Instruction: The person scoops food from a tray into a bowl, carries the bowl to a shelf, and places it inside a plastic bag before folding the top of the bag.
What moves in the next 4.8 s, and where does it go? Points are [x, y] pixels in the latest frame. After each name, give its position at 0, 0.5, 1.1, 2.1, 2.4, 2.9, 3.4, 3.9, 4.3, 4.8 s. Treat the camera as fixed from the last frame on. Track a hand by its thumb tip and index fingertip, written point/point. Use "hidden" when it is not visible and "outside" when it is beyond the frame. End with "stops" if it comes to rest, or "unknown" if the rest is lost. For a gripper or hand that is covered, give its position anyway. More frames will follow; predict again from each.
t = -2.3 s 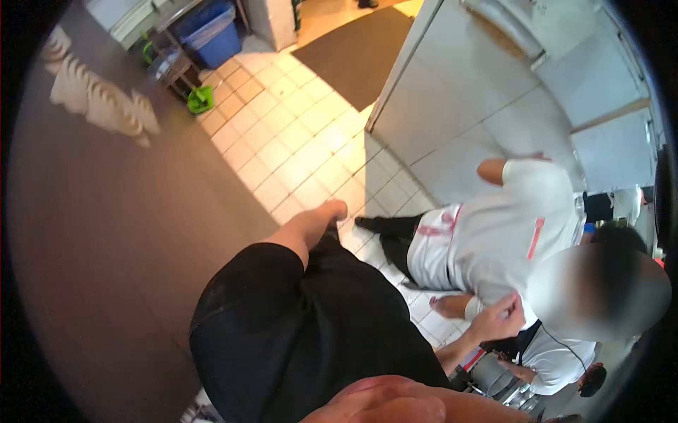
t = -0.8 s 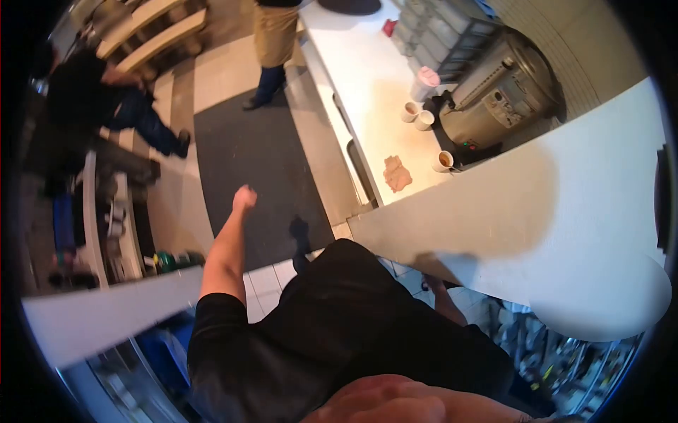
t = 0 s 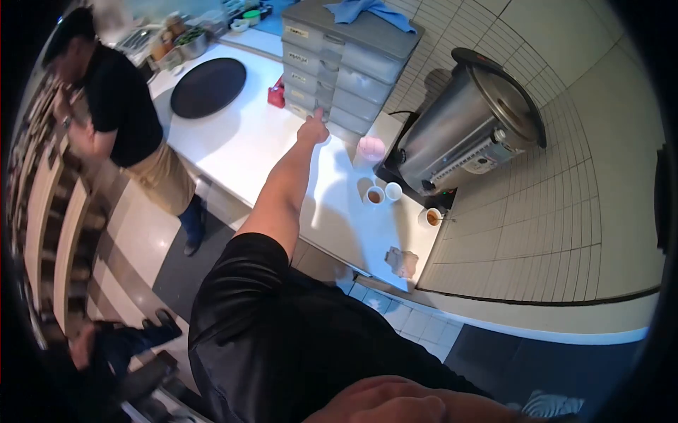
translucent plastic drawer: [323, 117] [301, 102] [288, 93] [345, 120] [345, 120] hidden hidden hidden hidden hidden
clear plastic bag: hidden hidden [322, 112] [388, 367] [435, 393] [479, 373] [530, 325] [560, 279] [566, 273] [571, 288]
left hand: [321, 130]/[319, 107] [317, 127]/[311, 118] [311, 135]/[308, 124] [392, 326]/[396, 321] [434, 384]/[440, 377] [483, 366]/[485, 362] [532, 314]/[528, 309] [556, 261]/[556, 263] [562, 263]/[560, 264] [575, 280]/[574, 278]
right hand: [387, 346]/[387, 349] [340, 179]/[344, 178] [329, 119]/[337, 118] [371, 386]/[383, 386] [437, 398]/[441, 391] [481, 385]/[478, 385] [533, 338]/[533, 336] [569, 290]/[566, 288] [573, 281]/[571, 280] [568, 302]/[566, 308]

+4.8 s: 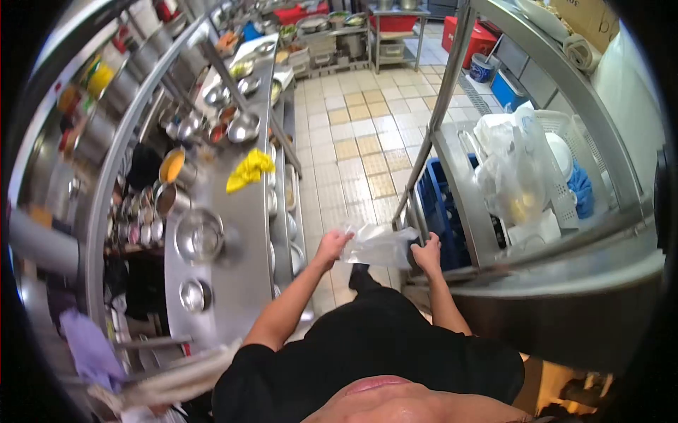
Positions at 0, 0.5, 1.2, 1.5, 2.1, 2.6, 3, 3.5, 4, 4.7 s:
clear plastic bag: [378, 245] [364, 164] [427, 104] [448, 99] [458, 104] [454, 83] [440, 79] [433, 78] [426, 77] [458, 90]
white bowl of food: [542, 19] [542, 19] [542, 19] [542, 19] [542, 19] [540, 16] hidden hidden hidden [499, 21]
left hand: [350, 235]/[346, 238] [354, 156]/[344, 154] [422, 95]/[427, 94] [456, 98]/[456, 101] [532, 5]/[533, 15] [541, 1]/[535, 11] [554, 11]/[558, 38] unknown
right hand: [417, 241]/[428, 232] [379, 165]/[380, 163] [435, 116]/[438, 117] [451, 100]/[449, 102] [465, 111]/[461, 114] [451, 83]/[448, 85] [437, 79]/[433, 83] unknown

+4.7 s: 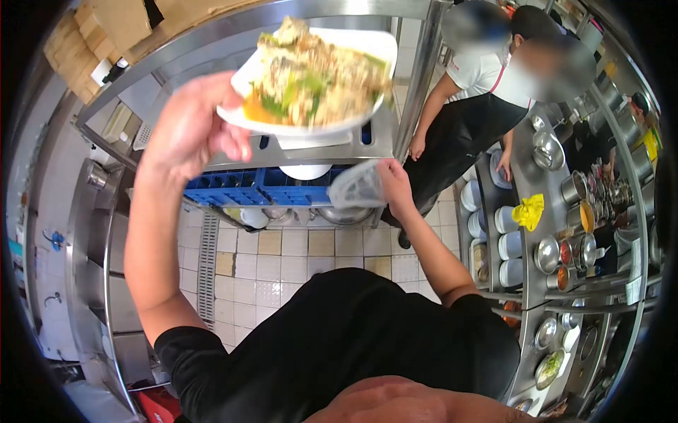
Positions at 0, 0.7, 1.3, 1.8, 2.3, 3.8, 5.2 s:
clear plastic bag: [358, 185] [297, 150] [304, 154] [314, 163] [301, 164] [285, 159] [293, 159]
white bowl of food: [312, 81] [319, 204] [325, 207] [323, 208] [307, 204] [290, 181] [300, 189]
left hand: [237, 93]/[260, 93] [277, 205]/[280, 169] [291, 204]/[296, 188] [290, 201]/[289, 192] [274, 199]/[272, 187] [262, 188]/[260, 176] [273, 187]/[270, 181]
right hand: [380, 162]/[377, 163] [329, 145]/[315, 143] [331, 161]/[325, 152] [352, 187]/[352, 162] [337, 189]/[348, 153] [309, 192]/[311, 196] [287, 166]/[294, 160]

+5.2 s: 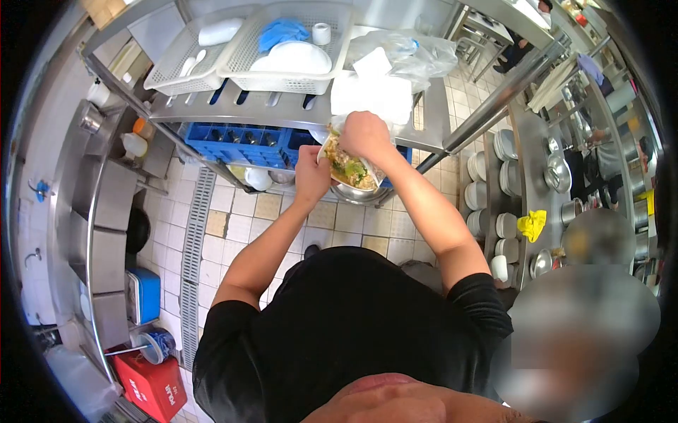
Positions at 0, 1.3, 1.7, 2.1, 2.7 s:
clear plastic bag: [355, 129] [315, 134] [290, 113] [274, 116] [302, 111]
white bowl of food: [351, 162] [314, 151] [291, 127] [273, 121] [301, 119]
left hand: [325, 155]/[322, 148] [289, 150]/[284, 142] [265, 131]/[263, 130] [253, 129]/[252, 128] [275, 124]/[271, 123]
right hand: [349, 136]/[355, 131] [356, 156]/[354, 145] [320, 138]/[321, 137] [286, 175]/[286, 174] [307, 140]/[303, 123]

